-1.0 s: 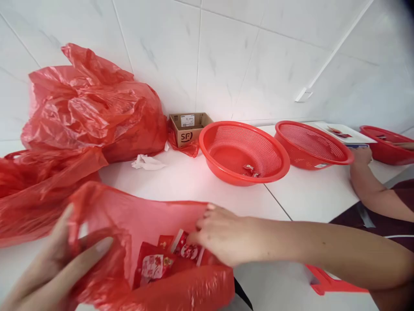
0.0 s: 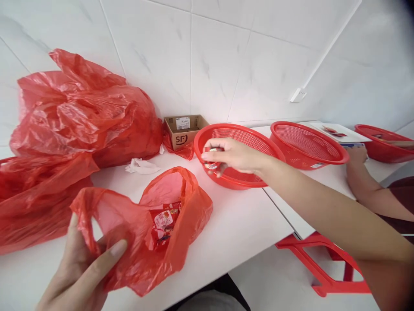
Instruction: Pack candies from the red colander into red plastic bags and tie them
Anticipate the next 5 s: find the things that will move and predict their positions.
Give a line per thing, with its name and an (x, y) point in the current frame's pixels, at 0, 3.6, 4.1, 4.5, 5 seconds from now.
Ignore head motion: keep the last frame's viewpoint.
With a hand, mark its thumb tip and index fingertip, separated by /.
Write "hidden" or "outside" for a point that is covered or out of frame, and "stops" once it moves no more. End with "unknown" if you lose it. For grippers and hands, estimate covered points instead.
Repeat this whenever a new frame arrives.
red plastic bag: (146, 232) (147, 210) (136, 192) (127, 186) (139, 196)
left hand: (140, 236)/(94, 193) (42, 134)/(54, 126) (156, 144)/(166, 153) (136, 136)/(139, 156) (136, 170)/(146, 175)
right hand: (202, 157)/(209, 158) (223, 99)/(220, 97) (109, 127)/(94, 119) (134, 144)/(134, 128) (149, 141)/(137, 138)

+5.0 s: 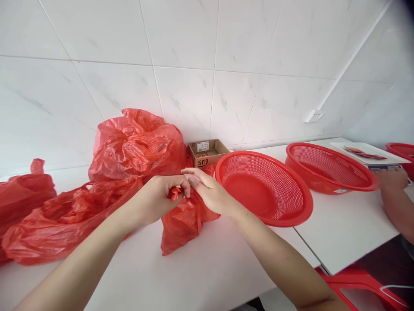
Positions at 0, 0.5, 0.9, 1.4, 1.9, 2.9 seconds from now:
red plastic bag: (184, 218) (195, 214) (188, 228) (201, 229) (197, 223) (189, 232)
left hand: (181, 197)/(187, 201) (171, 226)/(181, 219) (159, 209)/(177, 213) (202, 210)/(203, 214) (190, 203)/(193, 197) (186, 209)/(188, 207)
right hand: (191, 176)/(181, 172) (208, 173)/(209, 183) (205, 175)/(209, 185) (181, 196)/(185, 202) (203, 194)/(205, 188) (194, 207)/(190, 208)

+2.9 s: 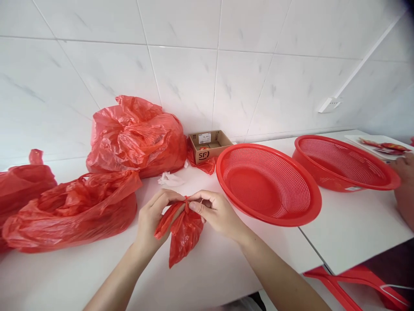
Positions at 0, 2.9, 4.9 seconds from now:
red plastic colander: (345, 163) (351, 161) (261, 178)
left hand: (182, 206)/(184, 203) (218, 211)/(213, 195) (179, 231)/(173, 231)
right hand: (190, 204)/(186, 205) (332, 179)/(329, 175) (207, 215)/(204, 216)

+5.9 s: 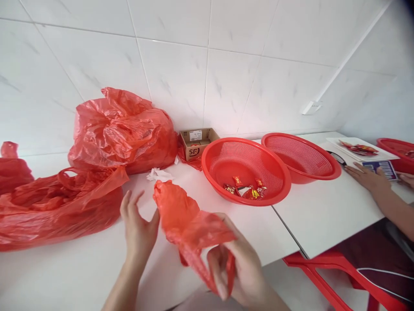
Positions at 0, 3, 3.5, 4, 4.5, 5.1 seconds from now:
red plastic bag: (189, 226) (191, 241) (199, 234) (195, 237) (193, 247) (196, 243)
red and yellow candy packet: (250, 192) (250, 192) (250, 192) (250, 192) (249, 193) (245, 175)
left hand: (164, 208)/(149, 192) (168, 222)/(171, 219) (181, 250)/(159, 213) (177, 226)/(172, 212) (160, 227)/(158, 211) (164, 223)/(163, 214)

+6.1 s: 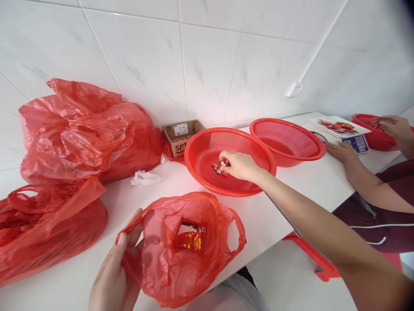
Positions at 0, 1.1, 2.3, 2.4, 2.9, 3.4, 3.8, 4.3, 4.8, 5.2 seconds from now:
red plastic bag: (181, 249) (176, 243) (174, 243) (174, 242) (176, 234) (174, 239) (171, 241) (172, 267) hidden (146, 280)
dark brown candy packet: (221, 167) (172, 233) (168, 237) (169, 236) (172, 234) (171, 234) (169, 234) (170, 243) hidden hidden
red and gold wrapped candies: (252, 176) (252, 176) (246, 181) (245, 183) (227, 193) (206, 190) (183, 239) (183, 255) hidden hidden
left hand: (130, 225)/(141, 210) (131, 226)/(139, 213) (126, 227)/(136, 213) (127, 226)/(137, 212) (128, 224)/(138, 209) (127, 223)/(134, 211) (126, 227)/(125, 213) unknown
right hand: (221, 169)/(220, 166) (242, 173)/(243, 169) (244, 187)/(243, 182) (243, 189)/(242, 186) (225, 193)/(218, 189) (204, 189)/(206, 184) (258, 194)/(256, 194) (249, 254)/(257, 260) unknown

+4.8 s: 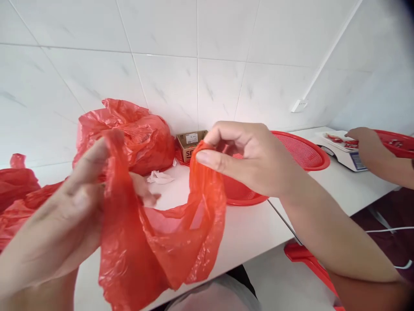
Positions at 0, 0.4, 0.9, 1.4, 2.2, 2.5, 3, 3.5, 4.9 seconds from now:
red plastic bag: (165, 238) (174, 210) (170, 204) (177, 211) (180, 227) (172, 213) (181, 225) (181, 234) (165, 241)
left hand: (117, 191)/(118, 145) (170, 172)/(170, 186) (174, 189)/(177, 193) (163, 188)/(172, 176) (173, 190)/(173, 204) (164, 194)/(170, 195) (171, 203)/(177, 208) (170, 203)/(176, 201) (169, 213)/(172, 211)
right hand: (199, 154)/(208, 167) (153, 172)/(141, 162) (175, 168)/(167, 162) (177, 179)/(176, 190) (161, 185)/(162, 167) (181, 209)/(176, 202) (186, 201)/(181, 192) (188, 183)/(190, 197) (176, 215)/(171, 217)

